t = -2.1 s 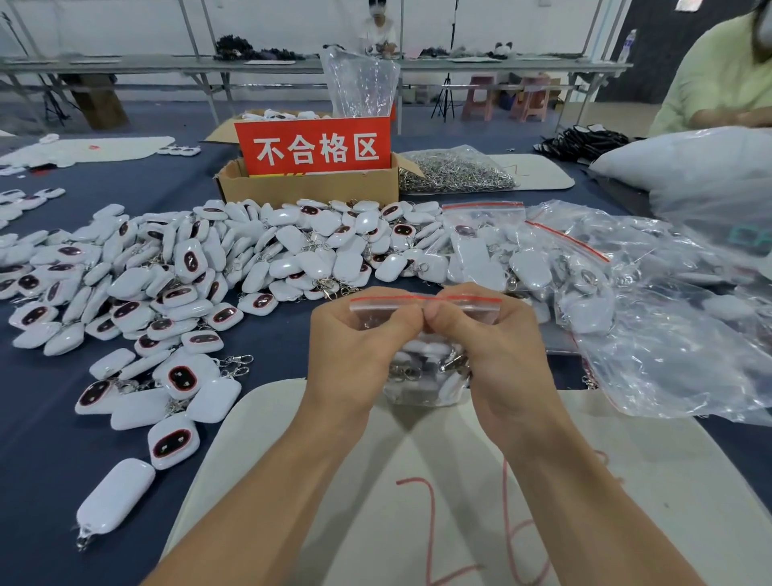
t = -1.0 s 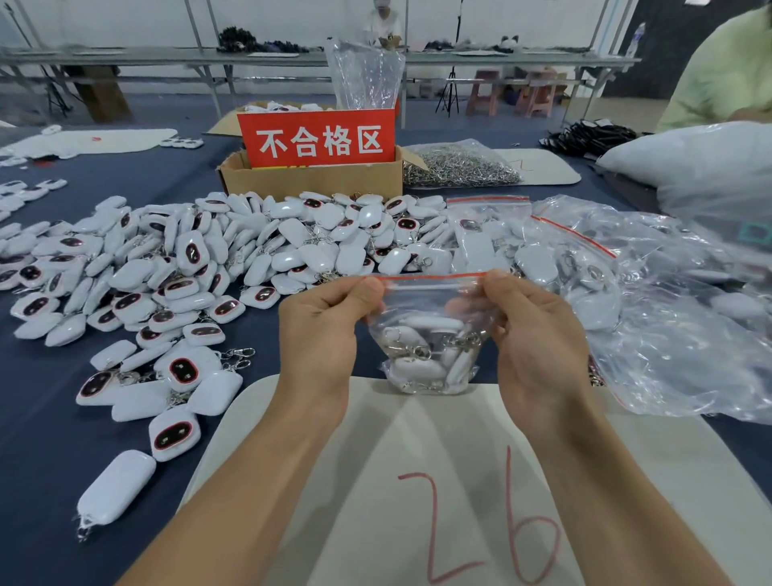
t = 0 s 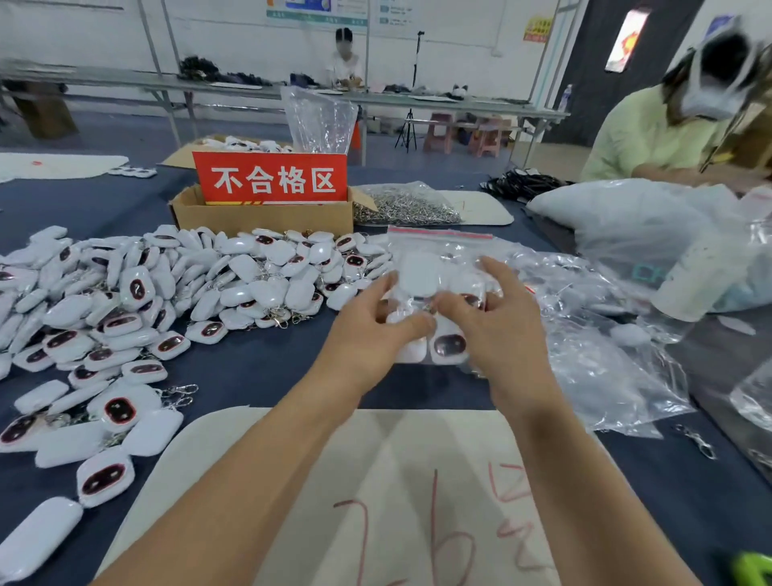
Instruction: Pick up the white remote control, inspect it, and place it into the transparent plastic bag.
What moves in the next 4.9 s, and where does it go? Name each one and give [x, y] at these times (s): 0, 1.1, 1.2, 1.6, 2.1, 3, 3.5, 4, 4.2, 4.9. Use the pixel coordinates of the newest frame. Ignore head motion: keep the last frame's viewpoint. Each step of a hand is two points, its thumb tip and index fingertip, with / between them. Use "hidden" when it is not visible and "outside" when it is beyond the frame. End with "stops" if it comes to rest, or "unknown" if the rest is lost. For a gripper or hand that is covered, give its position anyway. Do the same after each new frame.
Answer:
zip bag full of white remotes: [434, 302] [447, 273] stops
clear zip bag with red seal: [579, 362] [494, 362] [488, 355] [357, 339] [314, 372] [227, 363] [223, 353] [178, 380] stops
left hand: [437, 320]/[425, 275] [466, 379]/[434, 301] [497, 394]/[461, 294] [381, 377]/[351, 233] [315, 380]/[316, 325] [318, 393]/[329, 333] [268, 402]/[221, 289] [333, 417]/[318, 418] [330, 407]/[313, 416] [326, 375]/[333, 345]
right hand: [434, 294]/[461, 259] [521, 356]/[507, 348] [506, 350]/[491, 346] [358, 331]/[338, 332] [318, 372]/[308, 360] [317, 387]/[306, 390] [353, 356]/[333, 351] [231, 303]/[253, 238] [239, 317]/[248, 265] [343, 387]/[347, 379]

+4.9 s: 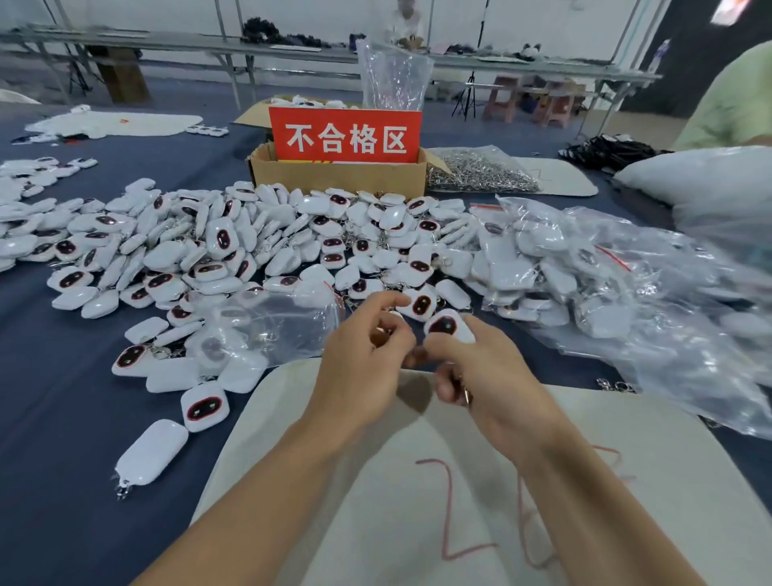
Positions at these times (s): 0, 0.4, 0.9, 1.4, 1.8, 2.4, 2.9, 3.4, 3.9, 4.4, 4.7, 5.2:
clear zip bag with red seal: [273, 326] [273, 326] [273, 326] [273, 326] [273, 326] [273, 326] [273, 326] [311, 308] [341, 284] [351, 293] [303, 318] [331, 311]
white keychain remote: [449, 330] [435, 343] [428, 341] [420, 344] [425, 341] [415, 315] [422, 316] [436, 314] hidden hidden hidden hidden
white keychain remote: hidden hidden hidden hidden hidden hidden [390, 324] [390, 324] [390, 324] [413, 344] [454, 336] [434, 350]
left hand: [409, 333]/[418, 304] [408, 324]/[430, 310] [411, 326]/[428, 314] [421, 335]/[430, 315] [424, 340]/[438, 322] [416, 325]/[408, 310] [397, 313]/[400, 281] [312, 327]/[293, 241] [365, 304]/[309, 223] [335, 315]/[347, 236] [400, 344]/[407, 273] [430, 340]/[445, 337]
right hand: [426, 347]/[431, 340] [424, 359]/[431, 369] [430, 336]/[408, 335] [422, 367]/[394, 339] [419, 368]/[401, 340] [420, 338]/[409, 314] [442, 317]/[422, 328] [449, 306]/[441, 310] [454, 302]/[437, 251] [406, 338]/[414, 342] [436, 345]/[451, 314] [433, 361]/[428, 347]

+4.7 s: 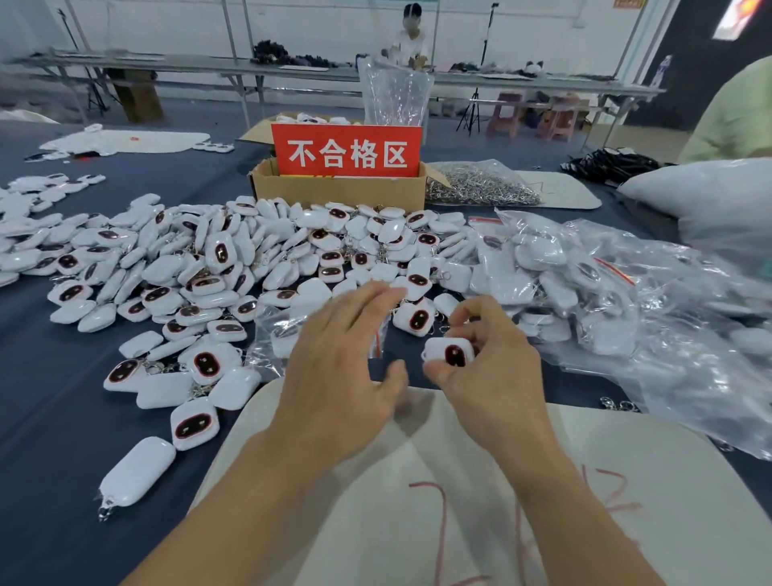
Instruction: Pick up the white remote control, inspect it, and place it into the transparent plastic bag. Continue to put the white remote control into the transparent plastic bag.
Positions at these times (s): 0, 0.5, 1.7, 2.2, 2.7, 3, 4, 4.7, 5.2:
clear zip bag with red seal: [289, 335] [318, 328] [318, 328] [318, 328] [318, 328] [318, 328] [377, 333] [235, 251] [285, 346]
white keychain remote: [449, 353] [428, 367] [426, 359] [419, 350] [414, 336] [450, 323] [385, 343] hidden hidden
white keychain remote: [415, 318] [415, 318] [415, 318] [415, 318] [415, 318] [415, 318] hidden [423, 345] [429, 339]
left hand: [394, 360]/[402, 288] [426, 357]/[441, 353] [428, 346]/[436, 349] [415, 336]/[419, 318] [393, 319]/[403, 325] [358, 356]/[356, 270] [384, 356]/[397, 291] [248, 256]/[219, 213] [408, 362]/[401, 295]
right hand: [432, 362]/[447, 330] [429, 379]/[424, 364] [426, 367]/[435, 347] [422, 357]/[400, 362] [410, 364]/[407, 326] [465, 317]/[444, 341] [399, 346]/[372, 326] [426, 351]/[423, 346] [426, 354]/[428, 325]

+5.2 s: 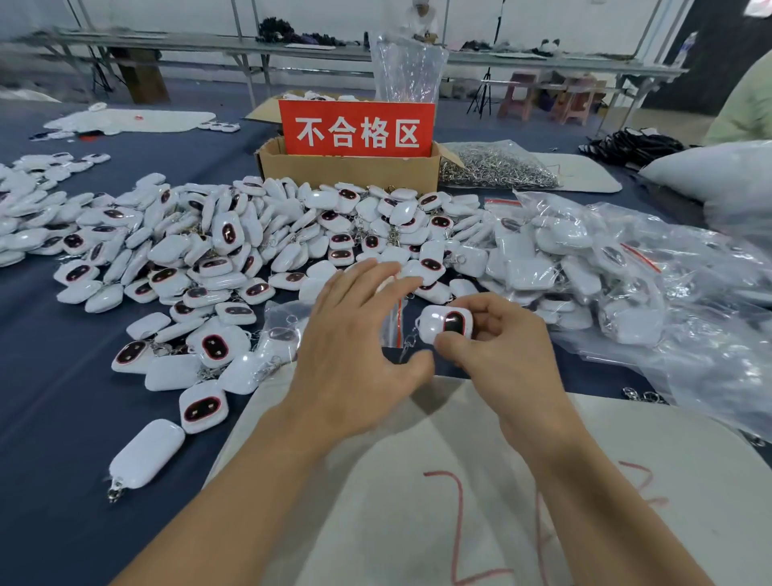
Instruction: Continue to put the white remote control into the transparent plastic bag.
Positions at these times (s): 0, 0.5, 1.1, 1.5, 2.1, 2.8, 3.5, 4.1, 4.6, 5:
clear zip bag with red seal: [296, 329] [314, 329] [314, 329] [314, 329] [314, 329] [314, 329] [384, 330] [349, 275] [301, 322] [316, 330]
white keychain remote: [445, 324] [443, 326] [434, 332] [440, 333] [447, 317] [468, 310] [431, 306] hidden hidden hidden
white keychain remote: [463, 288] [463, 288] [463, 288] [463, 288] [463, 288] [463, 288] [463, 288] [463, 288] [466, 321] [471, 340]
left hand: [423, 347]/[416, 278] [445, 332]/[453, 301] [435, 330]/[441, 349] [438, 333]/[455, 339] [420, 312]/[437, 315] [357, 292]/[372, 275] [391, 345]/[383, 260] [369, 287]/[340, 213] [413, 337]/[402, 262] [446, 368]/[422, 298]
right hand: [442, 340]/[444, 309] [443, 330]/[426, 316] [437, 357]/[424, 326] [440, 359]/[429, 321] [444, 335]/[426, 317] [475, 299]/[469, 319] [445, 310]/[440, 334] [474, 320]/[459, 292] [452, 331]/[454, 304] [459, 343]/[468, 319]

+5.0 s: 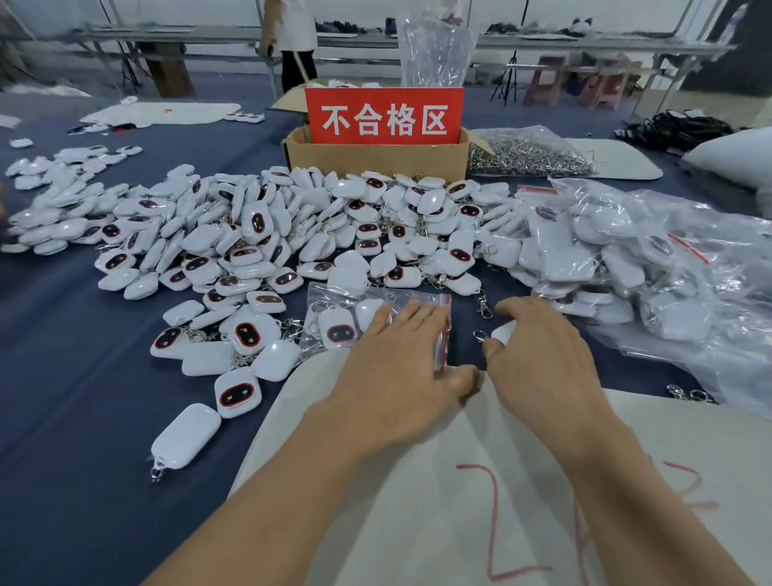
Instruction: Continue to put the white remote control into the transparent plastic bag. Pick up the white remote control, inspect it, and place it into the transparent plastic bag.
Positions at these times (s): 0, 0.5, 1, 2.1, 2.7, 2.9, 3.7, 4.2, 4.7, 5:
clear zip bag with red seal: [350, 320] [354, 318] [354, 318] [354, 318] [354, 318] [354, 318] [365, 310] [349, 314] [372, 301] [392, 286]
white keychain remote: [503, 333] [517, 333] [482, 321] [483, 331] [477, 324] [478, 321] [500, 303] [448, 322] hidden hidden
left hand: [478, 361]/[452, 290] [459, 332]/[472, 298] [478, 335]/[469, 278] [474, 322]/[491, 308] [471, 314]/[478, 305] [471, 313]/[476, 301] [449, 351]/[435, 275] [435, 318]/[439, 269] [313, 264]/[307, 234] [390, 297]/[401, 280]
right hand: [489, 336]/[499, 312] [496, 346]/[503, 318] [487, 337]/[485, 303] [482, 341]/[472, 317] [463, 346]/[461, 310] [461, 339]/[464, 304] [511, 292]/[504, 313] [449, 332]/[433, 332] [453, 351]/[386, 302] [443, 355]/[388, 302]

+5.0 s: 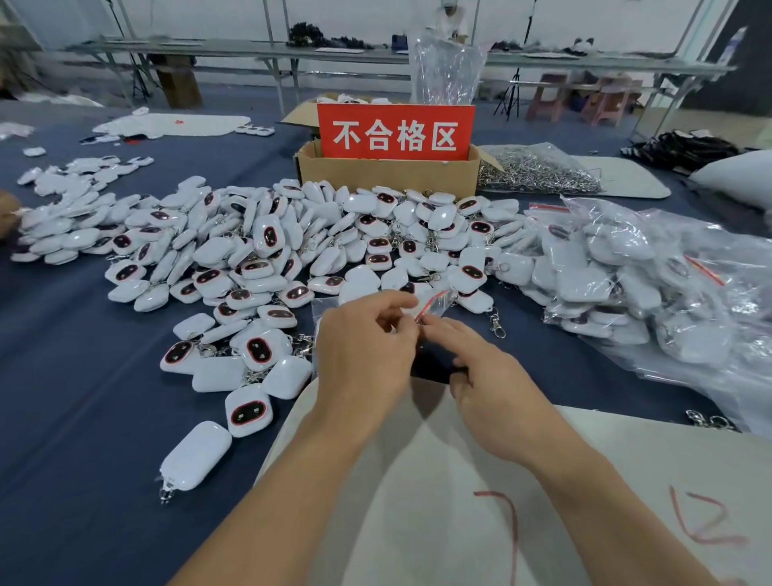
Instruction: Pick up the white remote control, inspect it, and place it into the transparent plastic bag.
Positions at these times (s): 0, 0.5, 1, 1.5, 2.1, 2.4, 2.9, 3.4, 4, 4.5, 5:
clear zip bag with red seal: [410, 304] [344, 278] [347, 322] [387, 331] stops
white keychain remote: [475, 301] [477, 312] [479, 323] [526, 357] [495, 358] [490, 364] [490, 363] [492, 370] [491, 342] [494, 335] [487, 332]
left hand: [408, 315]/[419, 298] [320, 241]/[298, 211] [439, 324]/[444, 283] [487, 346]/[492, 328] [493, 352]/[504, 325] [473, 347]/[508, 343] [476, 349]/[517, 344] [480, 348]/[515, 342] [475, 328]/[481, 326] [483, 342]/[479, 358] [473, 327]/[485, 313]
right hand: [460, 374]/[405, 320] [459, 337]/[460, 302] [473, 336]/[475, 324] [507, 357]/[505, 353] [491, 365]/[464, 360] [490, 372]/[457, 372] [487, 369]/[459, 371] [487, 382]/[462, 391] [481, 370]/[501, 337] [494, 336]/[473, 367] [498, 349]/[469, 334]

